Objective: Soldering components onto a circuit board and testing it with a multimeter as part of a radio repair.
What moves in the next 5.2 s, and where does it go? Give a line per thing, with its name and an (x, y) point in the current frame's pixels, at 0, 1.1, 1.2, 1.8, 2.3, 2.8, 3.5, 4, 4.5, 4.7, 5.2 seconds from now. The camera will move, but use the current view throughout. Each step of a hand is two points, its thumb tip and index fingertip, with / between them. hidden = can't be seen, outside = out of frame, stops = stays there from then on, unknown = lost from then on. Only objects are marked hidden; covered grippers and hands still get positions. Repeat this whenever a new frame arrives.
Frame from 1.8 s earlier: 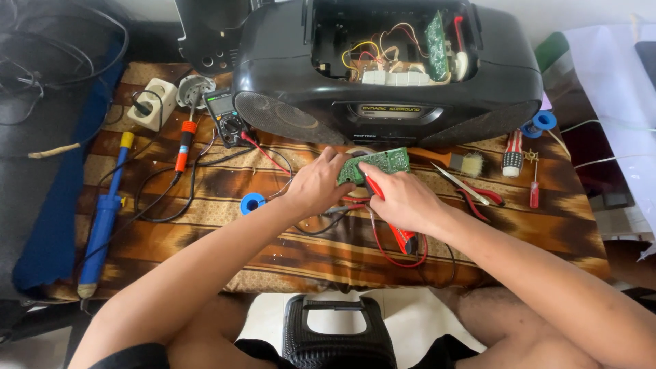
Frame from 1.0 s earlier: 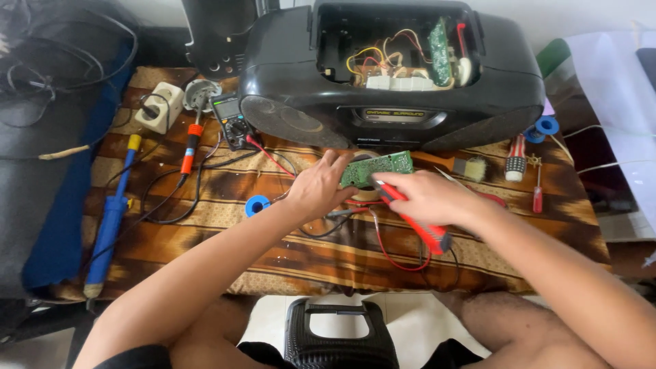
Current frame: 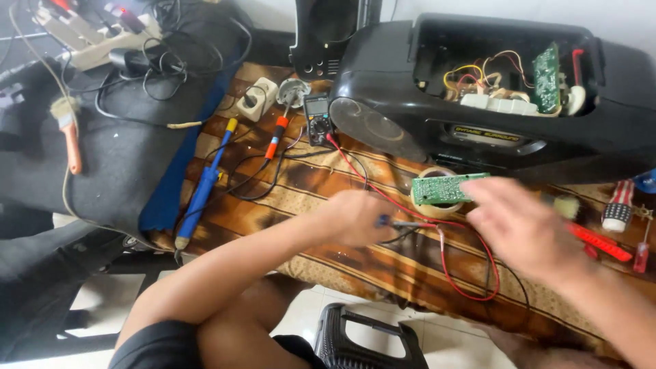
orange soldering iron: (277, 136) (278, 131) (278, 132) (279, 126) (450, 195) (551, 188) (527, 188) (516, 188) stops
blue solder spool: (382, 220) (260, 165) (262, 164) (243, 169) (315, 170) (387, 171) (395, 179) hidden hidden hidden hidden
loose green circuit board: (447, 189) (451, 188) (451, 188) (452, 189) (458, 177) stops
left hand: (383, 228)/(381, 226) (279, 143)/(270, 143) (282, 146)/(265, 147) (277, 144)/(273, 158) (443, 221)/(432, 221) (398, 134)/(403, 155) (402, 180)/(393, 181) stops
right hand: (474, 212)/(468, 186) (452, 211)/(445, 208) (451, 213)/(444, 211) (458, 205)/(449, 192) (453, 201)/(435, 182) (518, 198)/(535, 172) (540, 181)/(519, 178) (526, 181)/(508, 179) stops

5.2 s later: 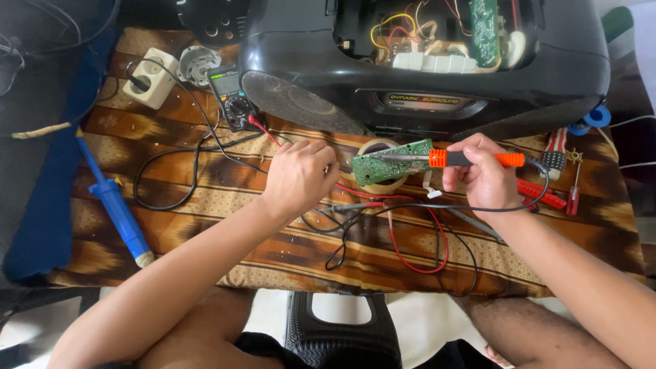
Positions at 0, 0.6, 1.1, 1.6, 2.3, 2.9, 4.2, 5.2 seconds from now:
orange soldering iron: (458, 159) (455, 167) (454, 172) (461, 164) stops
left hand: (340, 165)/(325, 169) (340, 166)/(325, 169) (340, 164)/(326, 170) (339, 164)/(325, 168) (344, 174)/(327, 180) (349, 178)/(332, 182) (349, 177)/(332, 182) (278, 150)/(283, 150)
right hand: (468, 149)/(450, 147) (463, 162)/(447, 156) (458, 172)/(446, 162) (471, 160)/(452, 153) (466, 157)/(450, 153) (464, 157)/(447, 153) (462, 158)/(446, 154) (473, 156)/(447, 150)

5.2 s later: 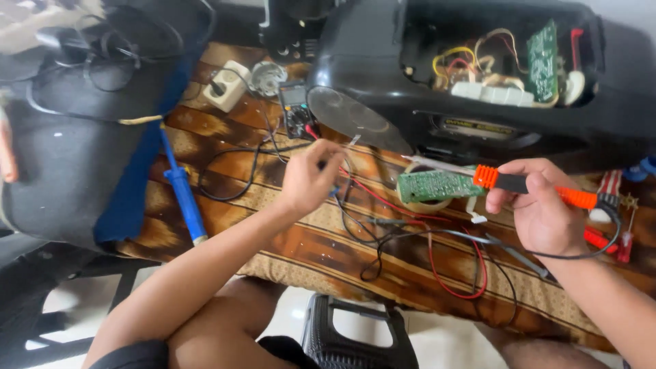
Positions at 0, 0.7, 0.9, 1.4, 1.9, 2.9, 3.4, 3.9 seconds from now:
orange soldering iron: (512, 183) (294, 76) (338, 129) (486, 188) (525, 177) (508, 175) (504, 185) (505, 185)
blue solder spool: (330, 189) (346, 194) (352, 196) (370, 203) (370, 189) hidden hidden hidden
left hand: (340, 157)/(342, 158) (188, 193)/(188, 188) (263, 172)/(262, 165) (407, 191)/(407, 186) (387, 177)/(386, 173) (399, 177)/(393, 179) (398, 177)/(392, 180) (394, 178)/(388, 182)
right hand: (529, 179)/(501, 172) (277, 90)/(275, 74) (312, 141)/(305, 112) (462, 192)/(457, 183) (537, 166)/(515, 166) (516, 166)/(499, 170) (506, 183)/(496, 181) (512, 185)/(498, 178)

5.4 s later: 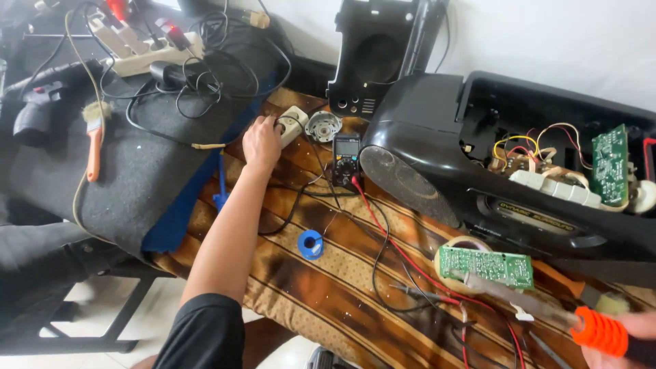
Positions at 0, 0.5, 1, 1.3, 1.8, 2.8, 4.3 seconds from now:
orange soldering iron: hidden (591, 321) (395, 214) (306, 171) (302, 130) (307, 136) (305, 157)
blue solder spool: (311, 244) (311, 244) (303, 248) (279, 241) (243, 230) stops
red and black test leads: (430, 294) (430, 294) (430, 294) (430, 294) (391, 276) (327, 251) (321, 258)
left hand: (280, 126)/(275, 119) (320, 204)/(316, 202) (305, 246)/(301, 235) (258, 222)/(251, 210) (342, 286)/(368, 263) (309, 211)/(314, 195) (274, 213)/(271, 215)

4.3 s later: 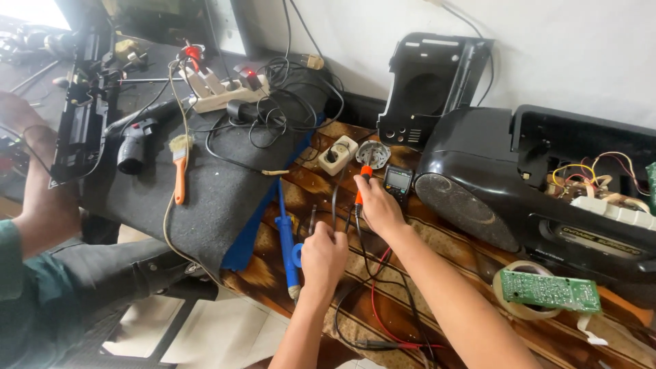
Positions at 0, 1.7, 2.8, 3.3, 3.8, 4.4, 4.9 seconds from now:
red and black test leads: (372, 282) (393, 268) stops
cream power plug: (315, 63) (315, 63) (315, 63) (315, 63) (314, 71) outside (215, 84)
left hand: (340, 236)/(335, 238) outside (269, 194)/(265, 196) (248, 228)/(244, 236) (245, 250)/(234, 257) (267, 145)/(262, 149) (229, 84)/(244, 91)
right hand: (370, 203)/(356, 180) (451, 329)/(447, 317) (435, 250)/(431, 246) (316, 56)/(316, 43) (315, 79)/(319, 69) outside (238, 77)/(218, 67)

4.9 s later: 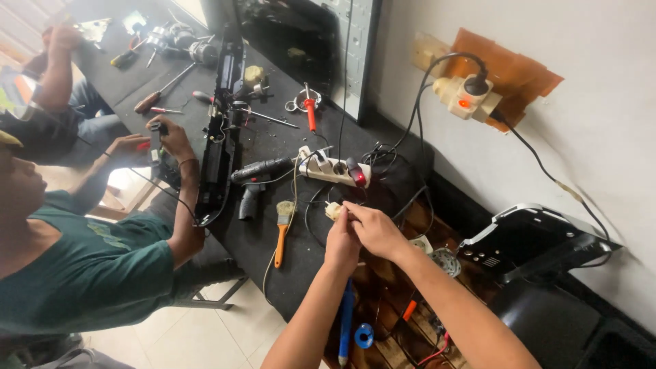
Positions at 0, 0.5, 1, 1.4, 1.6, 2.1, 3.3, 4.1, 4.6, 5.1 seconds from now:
cream power plug: (334, 211) (327, 192) (343, 182) (343, 186) (344, 188) (348, 185) (356, 190) (334, 202) (337, 230) (351, 219)
black power plug: (339, 167) (339, 167) (339, 167) (337, 164) (338, 166) (339, 132) (348, 129) stops
black charger with indicator light: (356, 172) (356, 172) (356, 172) (356, 172) (356, 172) (356, 172) (353, 167) (342, 169) (342, 173) (336, 171)
left hand: (345, 208)/(354, 208) (336, 190)/(330, 191) (337, 192)/(337, 172) (337, 198)/(333, 174) (337, 198)/(333, 175) (338, 197)/(337, 178) (341, 194)/(335, 179) (329, 213)/(326, 193) (346, 237)/(348, 238) (367, 227)/(366, 233)
right hand: (355, 221)/(341, 202) (354, 187)/(357, 172) (339, 159)/(340, 153) (338, 166)/(340, 165) (339, 166)/(344, 163) (336, 141)/(341, 139) (347, 171)/(361, 169) (336, 164)/(349, 160) (335, 165)/(347, 162) (326, 154)/(344, 152)

